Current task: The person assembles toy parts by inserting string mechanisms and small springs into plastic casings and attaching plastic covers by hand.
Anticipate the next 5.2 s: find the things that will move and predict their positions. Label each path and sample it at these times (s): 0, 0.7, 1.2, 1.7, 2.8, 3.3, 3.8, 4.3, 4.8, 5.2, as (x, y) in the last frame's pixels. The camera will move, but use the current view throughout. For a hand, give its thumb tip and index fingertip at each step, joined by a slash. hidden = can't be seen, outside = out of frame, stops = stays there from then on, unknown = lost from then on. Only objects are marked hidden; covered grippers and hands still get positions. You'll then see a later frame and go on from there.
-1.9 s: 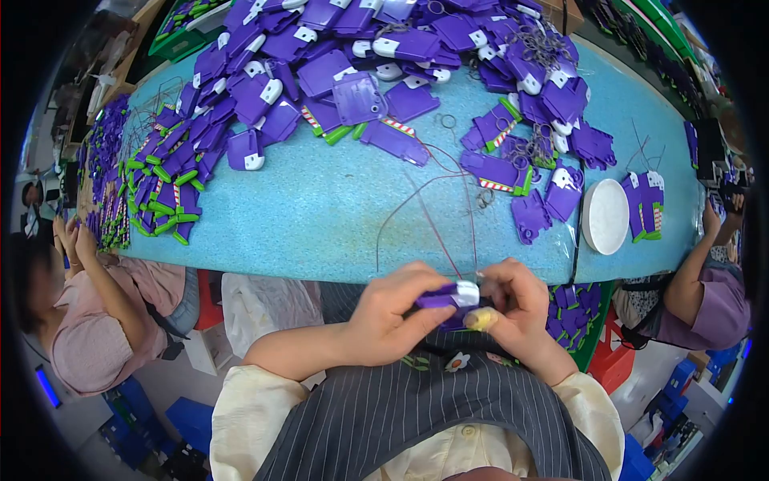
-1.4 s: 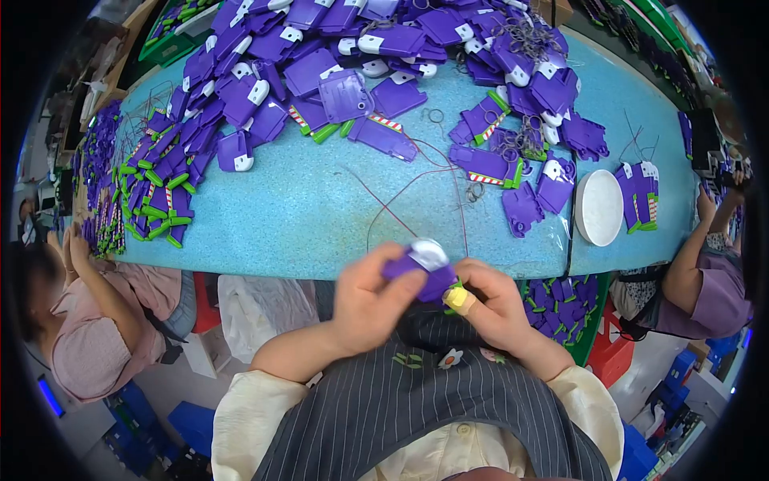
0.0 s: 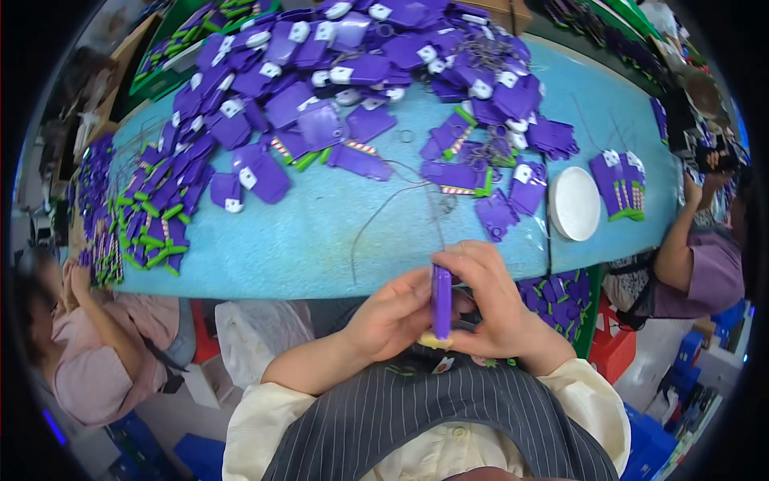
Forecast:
purple casing base: (437, 301) (329, 232) (264, 234) (330, 230) (359, 281) (366, 277) (420, 322) (389, 283) (390, 289) (392, 292)
purple cover with white corner: (445, 301) (375, 245) (395, 222) stops
purple wing with green tip and string: (358, 161) (358, 161) (340, 169) (335, 267) (376, 319) (375, 313) (407, 344) (383, 304) (377, 330) (393, 337)
left hand: (420, 286)/(458, 275) (318, 252)/(315, 231) (265, 243)/(280, 223) (329, 236)/(340, 223) (358, 295)/(373, 267) (367, 296)/(378, 270) (411, 342)/(422, 312) (387, 295)/(382, 269) (384, 304)/(405, 282) (392, 310)/(405, 280)
right hand: (435, 337)/(440, 254) (364, 273)/(357, 207) (373, 178)/(369, 168) (354, 247)/(363, 225) (406, 285)/(403, 262) (398, 278)/(398, 254) (425, 201)/(427, 192) (409, 284)/(395, 257) (453, 189)/(448, 178) (468, 123)/(470, 118)

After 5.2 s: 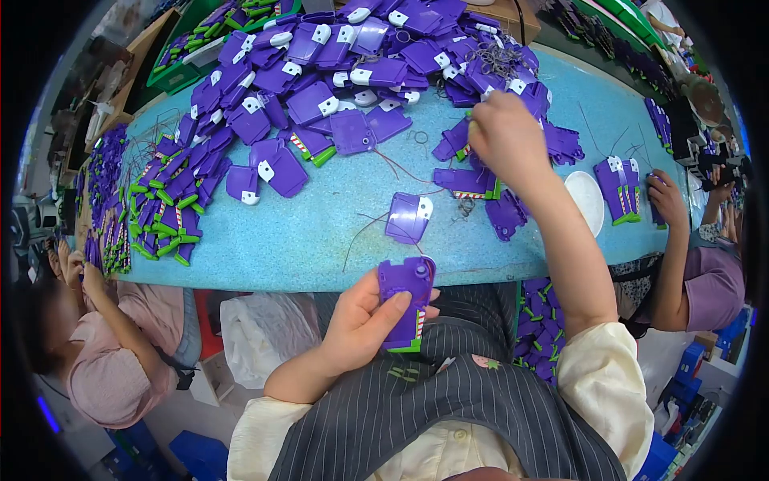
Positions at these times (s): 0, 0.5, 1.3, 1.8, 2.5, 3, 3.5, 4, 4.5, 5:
purple casing base: (406, 283) (428, 264) (440, 279) (464, 309) (421, 265) (416, 269) (397, 262) (389, 275) (399, 310) (392, 272)
purple cover with white corner: (408, 218) (408, 218) (408, 218) (408, 218) (408, 218) (408, 218) (408, 218) (408, 218) (430, 200) (422, 341)
purple wing with green tip and string: (405, 327) (431, 306) (434, 320) (449, 336) (426, 302) (424, 302) (417, 303) (393, 310) (397, 353) (402, 312)
small metal spring: hidden (592, 188) (464, 277) (482, 306) (434, 251) (431, 256) (407, 246) (401, 260) (411, 298) (405, 259)
left hand: (406, 299)/(418, 272) (427, 283)/(440, 256) (434, 304)/(447, 272) (451, 324)/(469, 306) (423, 287)/(423, 250) (419, 293)/(420, 260) (404, 289)/(403, 251) (387, 298)/(392, 261) (393, 328)/(409, 302) (395, 305)/(397, 263)
right hand: (480, 126)/(481, 122) (603, 203)/(608, 201) (475, 285)/(471, 276) (505, 288)/(510, 272) (448, 288)/(449, 257) (440, 282)/(443, 259) (416, 276)/(416, 258) (419, 271)/(417, 261) (431, 211)/(437, 190) (440, 342)/(450, 325)

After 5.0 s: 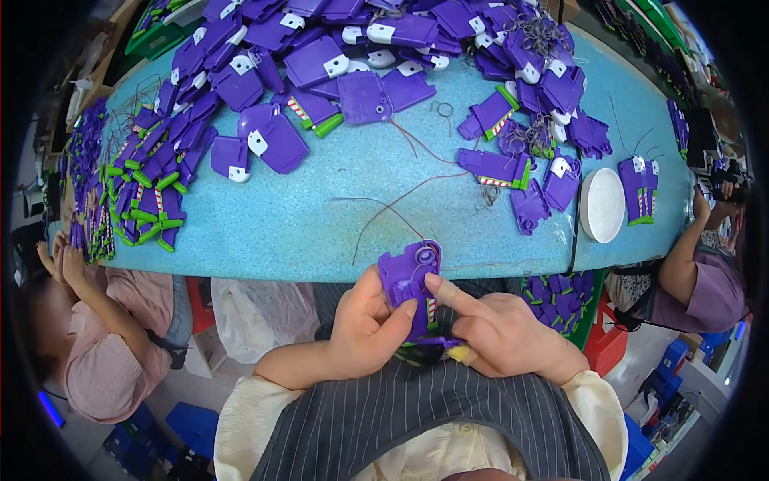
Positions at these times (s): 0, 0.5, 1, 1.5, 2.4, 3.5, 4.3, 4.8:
purple casing base: (408, 271) (427, 284) (443, 309) (465, 292) (410, 271) (630, 172) hidden hidden
purple cover with white corner: (435, 343) (485, 349) (453, 303) (472, 290) (415, 262) (631, 170) (634, 179) (634, 179)
purple wing with green tip and string: (419, 316) (430, 336) (441, 348) (452, 339) (445, 297) (635, 196) (639, 212) (639, 212)
small metal spring: (424, 256) (441, 268) hidden hidden hidden hidden hidden hidden
purple casing base: hidden hidden hidden hidden hidden (287, 131) (332, 238) (266, 154)
purple cover with white corner: (278, 144) (278, 144) (278, 144) (278, 144) (278, 144) (280, 129) (411, 250) (415, 234)
purple wing with green tip and string: (314, 112) (314, 112) (314, 112) (314, 112) (314, 112) (314, 112) (314, 112) (323, 156)
left hand: (411, 307)/(415, 260) (425, 319)/(437, 274) (443, 338)/(458, 293) (464, 310)/(471, 288) (408, 285)/(413, 266) (298, 160)/(295, 103) (320, 258)/(324, 222) (245, 156)/(262, 150)
right hand: (457, 349)/(472, 334) (491, 355)/(496, 335) (463, 303)/(458, 280) (480, 293)/(494, 246) (458, 321)/(465, 299) (636, 187)/(648, 183) (404, 286)/(420, 220) (354, 201)/(341, 181)

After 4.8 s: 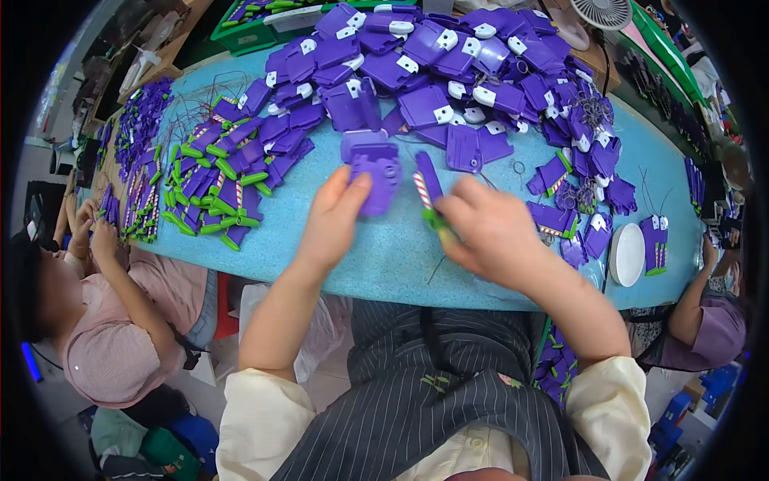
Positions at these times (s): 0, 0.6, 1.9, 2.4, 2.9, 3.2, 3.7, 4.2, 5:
purple casing base: (376, 178) (470, 286) (497, 300) (513, 321) (485, 279) (494, 288) (445, 294) (519, 260) (548, 293)
purple wing with green tip and string: (429, 190) (461, 330) (491, 334) (496, 353) (483, 320) (486, 328) (452, 339) (516, 304) (536, 333)
left hand: (357, 174)/(370, 173) (466, 287)/(473, 275) (496, 315)/(503, 294) (511, 340)/(520, 315) (488, 300)/(486, 275) (491, 306)/(499, 279) (447, 316)/(455, 281) (522, 281)/(526, 252) (544, 314)/(555, 285)
right hand: (457, 233)/(452, 214) (546, 298)/(526, 273) (528, 298)/(539, 293) (564, 221)/(559, 213) (504, 298)/(506, 268) (526, 294)/(516, 291) (512, 162)/(526, 161) (559, 290)/(561, 277) (646, 303)/(650, 296)

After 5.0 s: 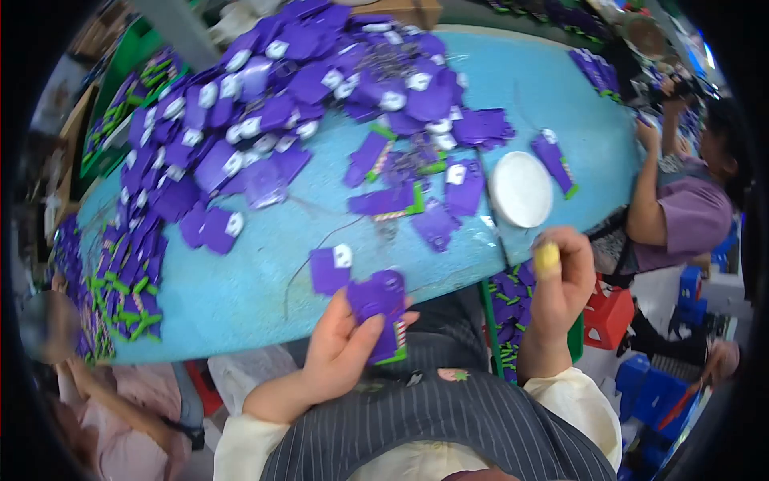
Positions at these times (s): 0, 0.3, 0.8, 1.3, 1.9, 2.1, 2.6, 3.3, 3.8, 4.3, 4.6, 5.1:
purple casing base: (376, 297) (338, 330) (365, 379) (304, 340) (320, 351) (321, 346) (325, 349) (301, 312) (309, 333) (328, 347) (334, 361) (585, 146)
purple cover with white corner: (330, 268) (330, 268) (330, 268) (381, 275) (367, 337) (369, 336) (361, 334) (337, 300) (344, 327) (366, 334) (376, 342) (588, 142)
purple wing with green tip and string: (388, 342) (378, 355) (389, 388) (354, 380) (368, 385) (366, 378) (373, 358) (368, 323) hidden hidden hidden (587, 188)
small metal spring: (541, 242) (393, 306) (406, 368) (338, 321) hidden hidden hidden hidden hidden hidden hidden hidden
left hand: (378, 322)/(387, 284) (368, 340)/(378, 301) (380, 386)/(398, 367) (340, 368)/(338, 324) (361, 364)/(368, 329) (355, 357)/(365, 334) (357, 356)/(362, 336) (326, 316)/(324, 297) (342, 339)/(338, 322) (352, 348)/(345, 331) (374, 359)/(371, 340) (226, 245)/(214, 213)
right hand: (540, 252)/(544, 241) (411, 310)/(405, 301) (408, 349)/(410, 338) (372, 282)/(381, 262) (363, 341)/(357, 313) (372, 330)/(372, 303) (369, 346)/(378, 332) (366, 340)/(363, 327) (365, 337)/(364, 319) (380, 341)/(374, 303) (382, 331)/(374, 303) (596, 160)/(600, 153)

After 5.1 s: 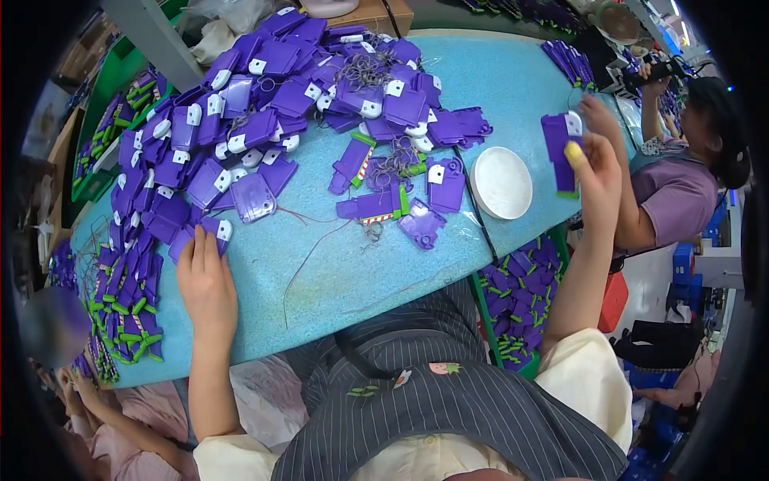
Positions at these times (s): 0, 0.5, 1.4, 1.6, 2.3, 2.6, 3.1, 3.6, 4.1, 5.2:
purple casing base: (559, 135) (518, 151) hidden hidden hidden hidden hidden hidden hidden hidden
purple cover with white corner: (562, 131) (540, 145) (540, 145) (540, 145) (540, 145) (540, 145) hidden hidden hidden hidden
purple cover with white corner: (213, 236) (359, 305) hidden hidden (330, 266) stops
purple casing base: (210, 239) (353, 311) (266, 337) (167, 361) (93, 295) (140, 268) (240, 332) (319, 321) (305, 305) (332, 313)
pile of purple wings with green tips: (126, 313) (126, 313) (126, 313) (126, 313) (141, 301) (187, 297) (190, 288) stops
purple wing with green tip and string: hidden hidden hidden hidden hidden hidden (360, 272) (330, 367) (321, 349) (344, 347)
left hand: (221, 260)/(207, 229) (330, 305)/(346, 283) (254, 344)/(264, 330) (165, 363)/(166, 347) (95, 292)/(105, 298) (131, 268)/(140, 279) (231, 340)/(235, 314) (314, 330)/(312, 298) (305, 321)/(311, 290) (338, 333)/(340, 308)
right hand: (571, 147)/(576, 141) (358, 329)/(344, 275) (263, 278)/(233, 262) (257, 320)/(225, 301) (243, 367)/(204, 332) (228, 328)/(213, 290) (391, 296)/(354, 271) (407, 282)/(385, 260) (347, 300)/(333, 278) (354, 307)/(356, 296)

